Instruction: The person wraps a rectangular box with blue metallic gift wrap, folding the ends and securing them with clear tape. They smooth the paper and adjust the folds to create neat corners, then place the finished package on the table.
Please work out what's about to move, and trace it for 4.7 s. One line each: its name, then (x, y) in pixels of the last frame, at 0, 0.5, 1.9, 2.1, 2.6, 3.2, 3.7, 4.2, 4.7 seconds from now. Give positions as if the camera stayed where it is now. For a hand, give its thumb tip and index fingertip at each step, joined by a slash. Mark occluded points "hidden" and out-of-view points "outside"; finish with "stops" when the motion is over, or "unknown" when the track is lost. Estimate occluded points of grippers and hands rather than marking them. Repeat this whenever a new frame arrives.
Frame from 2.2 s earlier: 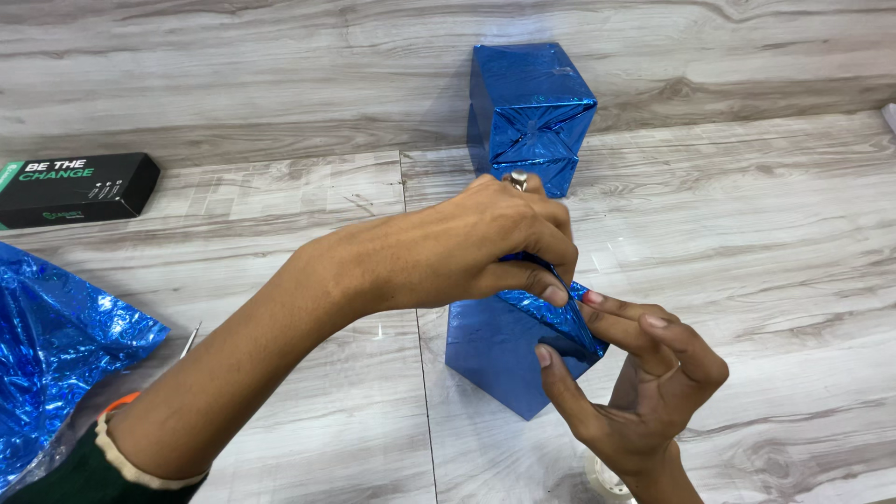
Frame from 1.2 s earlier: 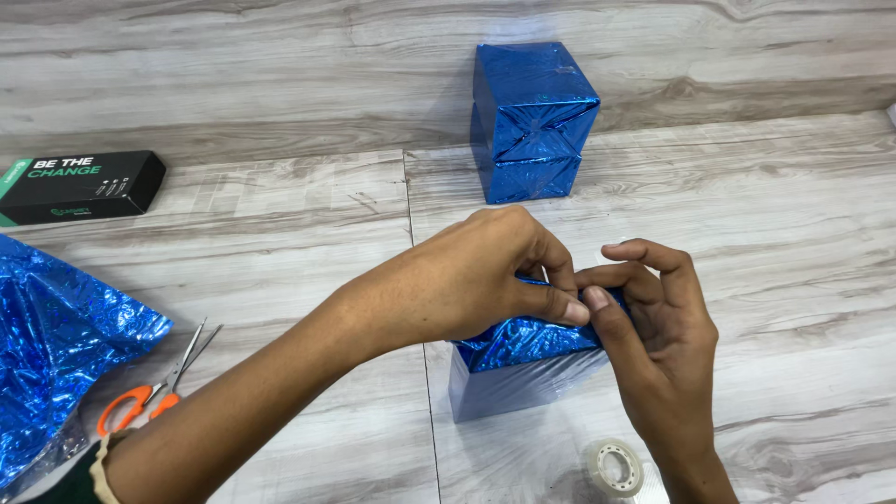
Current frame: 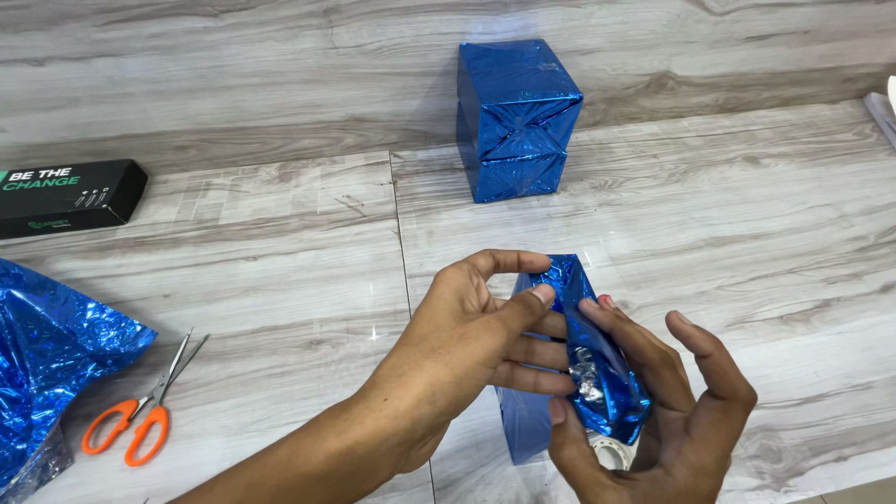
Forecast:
blue foil-wrapped rectangular box: (577, 364) (587, 367) (576, 344) (578, 347) (582, 344) (576, 345) (577, 353) (575, 355) (568, 357)
left hand: (539, 290)/(540, 272) (572, 339)/(598, 183) (583, 301)/(585, 238) (581, 298)/(584, 239) (585, 295)/(583, 238) (585, 297)/(585, 240) (585, 299)/(583, 244) (578, 300)/(578, 244) (581, 310)/(581, 251)
right hand: (555, 393)/(674, 317) (604, 397)/(682, 281) (653, 414)/(670, 357) (651, 400)/(661, 343) (751, 419)/(795, 390) (708, 388)/(742, 359) (696, 384)/(616, 281) (712, 370)/(646, 296) (667, 360)/(604, 287)

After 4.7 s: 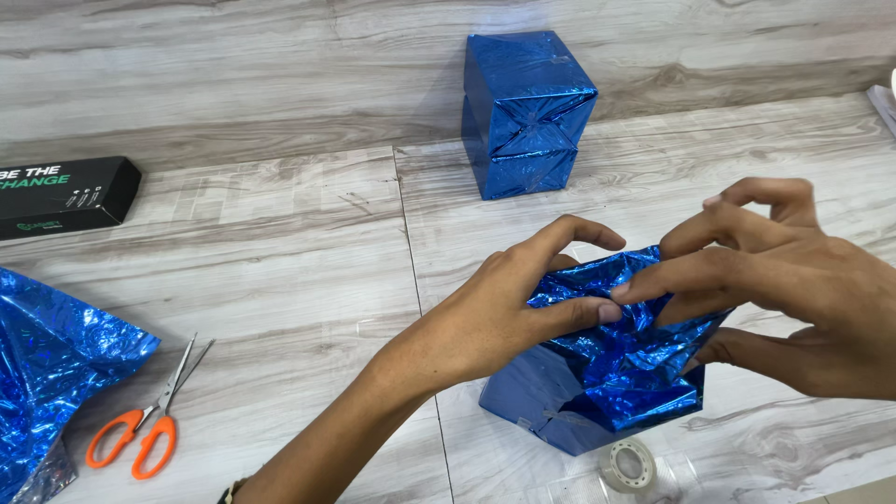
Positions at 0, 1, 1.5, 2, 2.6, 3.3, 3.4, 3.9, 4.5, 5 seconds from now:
left hand: (613, 318)/(608, 255) (609, 313)/(641, 235) (604, 312)/(611, 314) (594, 321)/(641, 349) (620, 316)/(633, 324) (606, 306)/(562, 326) (601, 294)/(572, 312) (592, 309)/(625, 282) (590, 294)/(623, 275) (585, 294)/(623, 279)
right hand: (696, 366)/(632, 292) (645, 337)/(652, 278) (649, 326)/(666, 318) (651, 318)/(667, 319) (643, 306)/(661, 312) (619, 263)/(629, 255) (620, 249)/(623, 238) (660, 374)/(663, 360) (654, 380)/(680, 313) (695, 350)/(672, 323)

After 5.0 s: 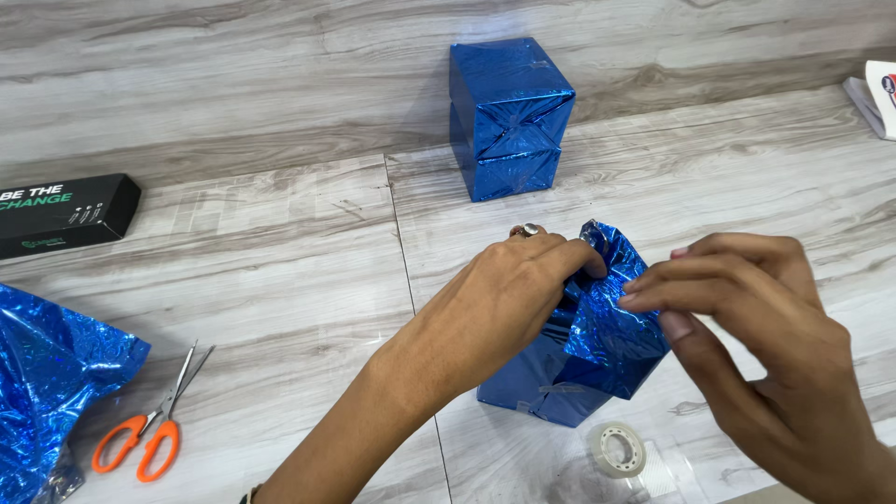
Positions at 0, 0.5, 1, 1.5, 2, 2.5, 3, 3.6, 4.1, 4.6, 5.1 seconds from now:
blue foil-wrapped rectangular box: (577, 347) (577, 351) (585, 350) (587, 350) (580, 353) (571, 352) (569, 348) (572, 339) (576, 324) (545, 304) (561, 298)
left hand: (557, 278)/(592, 262) (550, 294)/(583, 274) (561, 298)/(588, 267) (578, 311)/(620, 294) (579, 312)/(573, 310) (576, 312)/(591, 272) (573, 305)/(591, 301) (554, 318)/(567, 322) (572, 353)/(594, 294) (557, 272)/(569, 230) (555, 263)/(566, 227)
right hand: (660, 324)/(637, 300) (620, 357)/(600, 335) (632, 293)/(637, 274) (622, 283)/(639, 233) (625, 289)/(657, 246) (628, 316)/(649, 280) (609, 340)/(638, 286) (582, 353)/(586, 365) (609, 312)/(610, 336) (562, 283)/(618, 302) (670, 330)/(672, 326)

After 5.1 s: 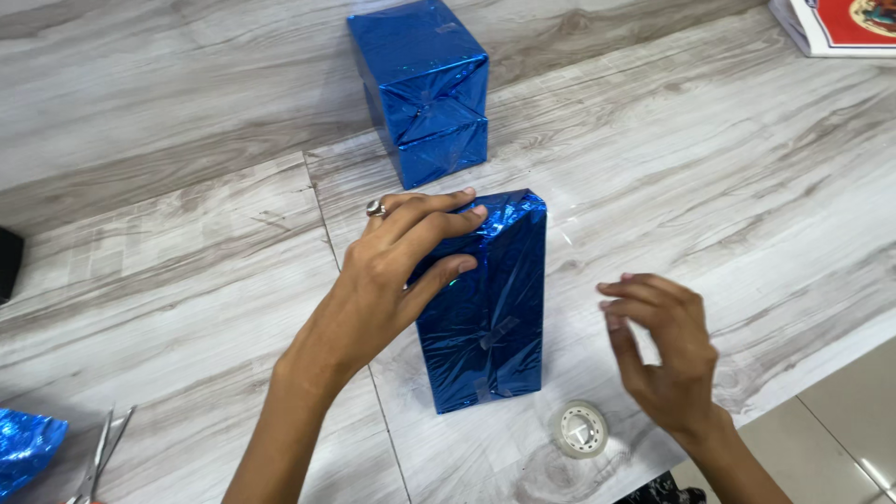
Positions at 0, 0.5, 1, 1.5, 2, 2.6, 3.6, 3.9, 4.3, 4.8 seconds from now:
blue foil-wrapped rectangular box: (483, 305) (511, 299) (500, 345) (490, 335) (487, 309) (483, 309) stops
strip of clear tape: (563, 224) (563, 224) (563, 224) hidden hidden hidden hidden hidden hidden (504, 149)
left hand: (472, 266)/(478, 224) (489, 242)/(488, 201) (475, 262)/(478, 244) (460, 253)/(462, 237) stops
right hand: (612, 307)/(613, 303) (721, 344)/(718, 319) (636, 331)/(644, 271) (522, 197)/(534, 165) (515, 166)/(520, 165) (523, 155)/(525, 160) (523, 169)/(515, 161) (521, 166)/(519, 159) stops

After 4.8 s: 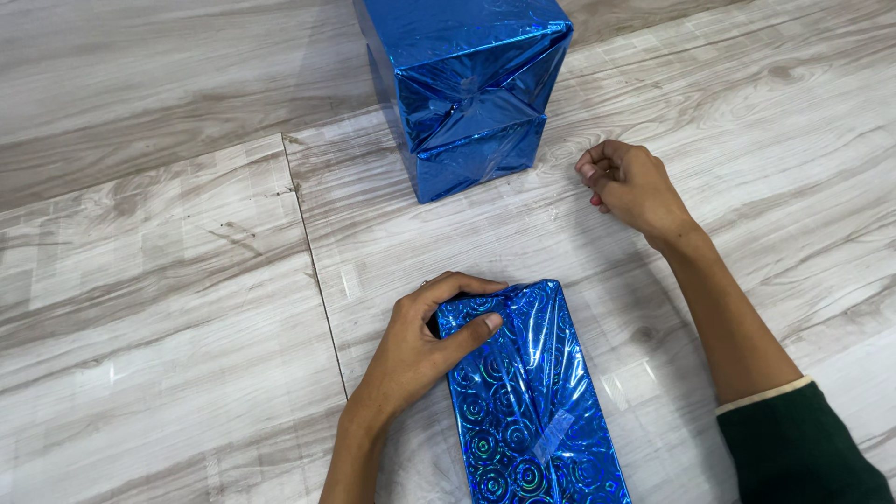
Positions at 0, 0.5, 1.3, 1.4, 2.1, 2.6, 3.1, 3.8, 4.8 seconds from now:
blue foil-wrapped rectangular box: (529, 406) (534, 413) (531, 417) (533, 415) (539, 418) (545, 416) (545, 424) stops
strip of clear tape: (577, 182) (557, 205) (538, 356) (530, 342) (516, 317) (512, 307) (513, 330) (489, 312) (555, 364)
left hand: (501, 321)/(503, 294) (503, 323)/(505, 291) (498, 325)/(500, 289) (498, 324)/(500, 290) (502, 321)/(490, 288) (500, 322)/(479, 274) (498, 323)/(479, 278) (502, 323)/(477, 270) (498, 320)/(488, 268)
right hand: (585, 173)/(577, 171) (572, 182)/(568, 181) (543, 338)/(549, 318) (526, 325)/(540, 297) (525, 322)/(519, 276) (513, 319)/(518, 272) (521, 296)/(511, 281) (503, 275)/(510, 261) (607, 348)/(617, 331)

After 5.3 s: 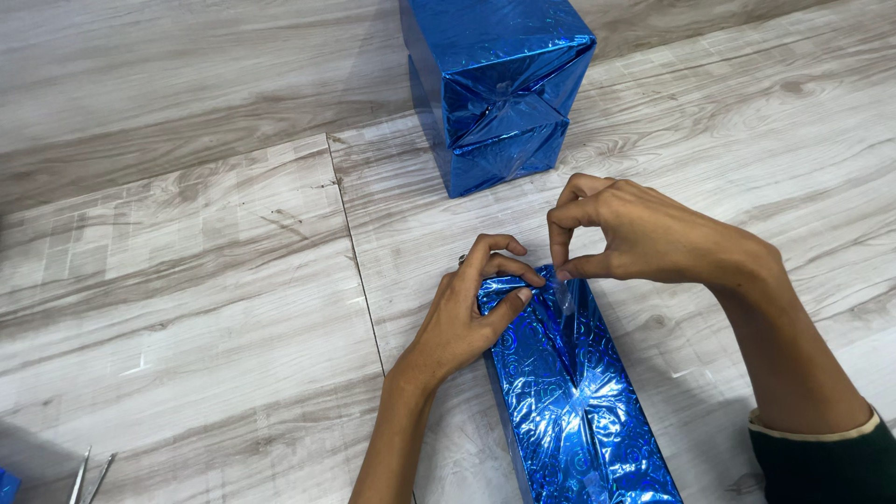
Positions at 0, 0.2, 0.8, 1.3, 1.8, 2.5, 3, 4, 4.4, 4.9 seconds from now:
blue foil-wrapped rectangular box: (574, 392) (573, 392) (572, 395) (576, 393) (567, 390) (528, 365) (550, 302) (482, 319) (489, 305) (501, 313)
left hand: (529, 295)/(522, 251) (529, 296)/(522, 253) (528, 300)/(521, 256) (528, 300)/(521, 258) (528, 299)/(520, 263) (471, 259)/(444, 219) (449, 266)/(431, 216) (393, 285)/(360, 254) (371, 269)/(361, 263) (381, 274)/(381, 244)
right hand: (560, 288)/(563, 262) (553, 285)/(553, 262) (558, 287)/(549, 257) (555, 290)/(538, 270) (566, 332)/(541, 281) (545, 297)/(542, 238) (571, 260)/(549, 269) (547, 410)/(615, 276) (567, 342)/(668, 257) (534, 376)/(628, 285)

